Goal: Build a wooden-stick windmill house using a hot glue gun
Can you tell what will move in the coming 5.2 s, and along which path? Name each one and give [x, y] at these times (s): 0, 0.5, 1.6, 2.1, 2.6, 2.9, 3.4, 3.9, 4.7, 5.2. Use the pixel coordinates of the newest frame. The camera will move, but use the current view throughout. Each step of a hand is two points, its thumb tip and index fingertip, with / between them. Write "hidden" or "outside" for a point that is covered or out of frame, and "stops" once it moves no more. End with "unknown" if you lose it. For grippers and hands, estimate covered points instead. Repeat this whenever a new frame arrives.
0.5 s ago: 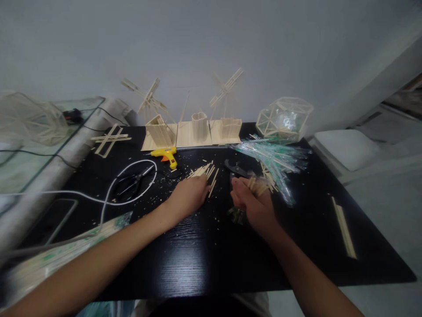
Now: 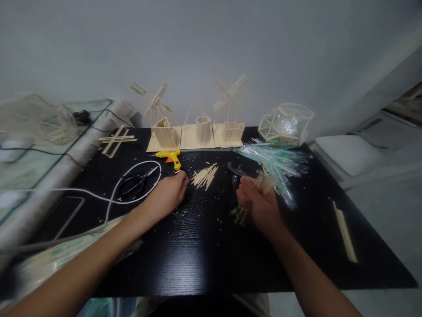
bundle of wrapped wooden chopsticks: [254, 197] [261, 209] [271, 213] [266, 213] [263, 214] [265, 214] [263, 217] [232, 207] [217, 215] [215, 222]
left hand: [186, 183]/[186, 185] [158, 225]/[159, 210] [193, 263]/[203, 227] [200, 298]/[219, 258] [205, 277]/[218, 241] [182, 206]/[190, 186] [176, 185]/[178, 186] [214, 226]/[214, 206] [211, 220]/[218, 222] [214, 230]/[224, 230]
right hand: [241, 176]/[251, 199] [247, 186]/[245, 189] [256, 191]/[253, 194] [251, 192]/[248, 195] [249, 192]/[246, 196] [249, 194]/[246, 197] [245, 196]/[241, 200] [216, 198]/[207, 203] [195, 218]/[187, 212] [197, 224]/[177, 226]

